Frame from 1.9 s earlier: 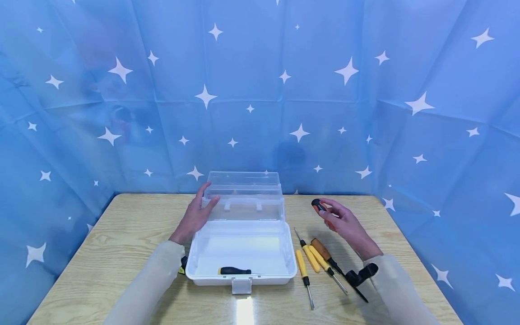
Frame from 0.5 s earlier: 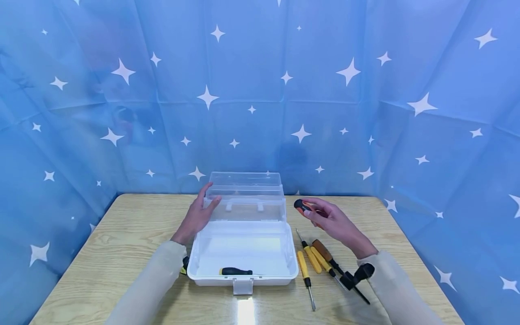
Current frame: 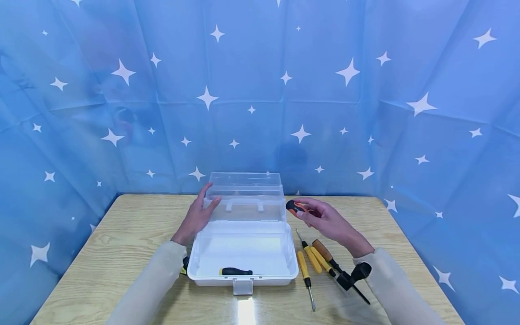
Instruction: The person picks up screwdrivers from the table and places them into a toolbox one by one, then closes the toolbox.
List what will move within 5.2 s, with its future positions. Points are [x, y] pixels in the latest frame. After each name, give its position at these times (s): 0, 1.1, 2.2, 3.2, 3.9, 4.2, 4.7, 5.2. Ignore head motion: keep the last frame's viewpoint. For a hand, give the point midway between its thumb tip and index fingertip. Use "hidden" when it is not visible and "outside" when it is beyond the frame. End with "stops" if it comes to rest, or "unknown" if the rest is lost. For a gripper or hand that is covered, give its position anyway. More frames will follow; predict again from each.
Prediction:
orange and black screwdriver: [302, 212] [280, 220] [263, 234] [243, 243] [231, 246] [227, 252] stops
right hand: [302, 207] [278, 220] [258, 235] [236, 246] [223, 250] [221, 255] [223, 257] [223, 259]

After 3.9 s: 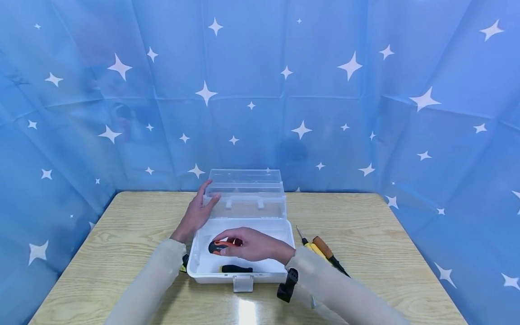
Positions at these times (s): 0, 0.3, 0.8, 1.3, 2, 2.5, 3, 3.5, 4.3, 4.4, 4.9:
orange and black screwdriver: [231, 245] [227, 250] [229, 251] [230, 253] [231, 253] [231, 254] [230, 255] [231, 259] stops
right hand: [223, 248] [221, 253] [222, 255] [223, 257] [225, 256] [227, 258] [227, 259] [228, 261] stops

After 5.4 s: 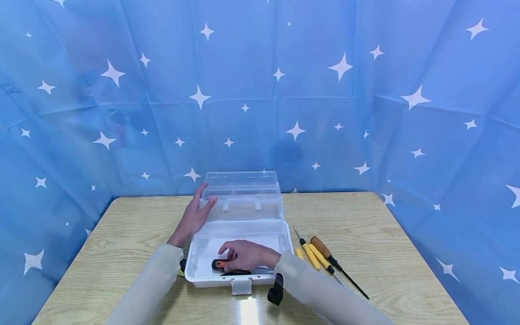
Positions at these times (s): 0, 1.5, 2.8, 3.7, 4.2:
orange and black screwdriver: [227, 264] [229, 262] [239, 266] stops
right hand: [228, 264] [228, 263] [240, 258] [258, 245] [272, 237]

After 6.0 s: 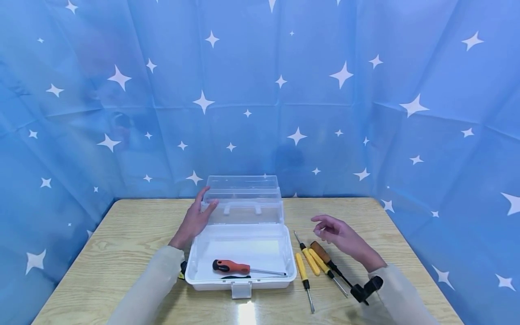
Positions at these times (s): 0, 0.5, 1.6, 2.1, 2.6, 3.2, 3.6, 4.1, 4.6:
right hand: [320, 226] [327, 230] [327, 240] [325, 246] [325, 244] [329, 237] stops

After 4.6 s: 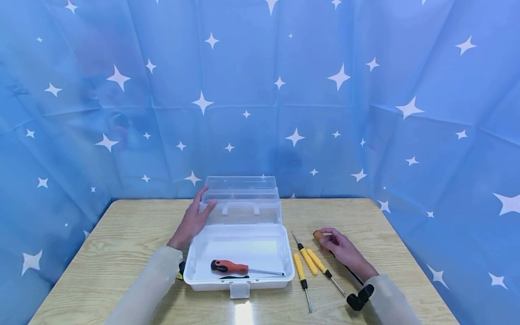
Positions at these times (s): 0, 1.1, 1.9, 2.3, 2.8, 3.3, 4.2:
wooden-handled screwdriver: [331, 250] [330, 249] [332, 244] [332, 242] [331, 238] [328, 236] [323, 231]
right hand: [326, 236] [325, 236] [329, 230] [328, 228] [327, 224] [325, 222] [318, 219]

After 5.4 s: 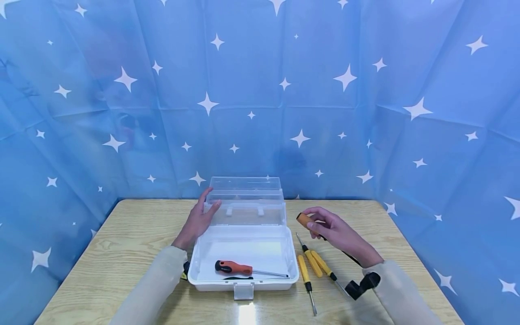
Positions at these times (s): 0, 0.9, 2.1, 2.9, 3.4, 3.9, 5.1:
wooden-handled screwdriver: [316, 231] [303, 230] [278, 233] [262, 241] [251, 248] [243, 257] [235, 264]
right hand: [311, 219] [297, 220] [270, 228] [253, 237] [243, 246] [232, 255] [225, 264]

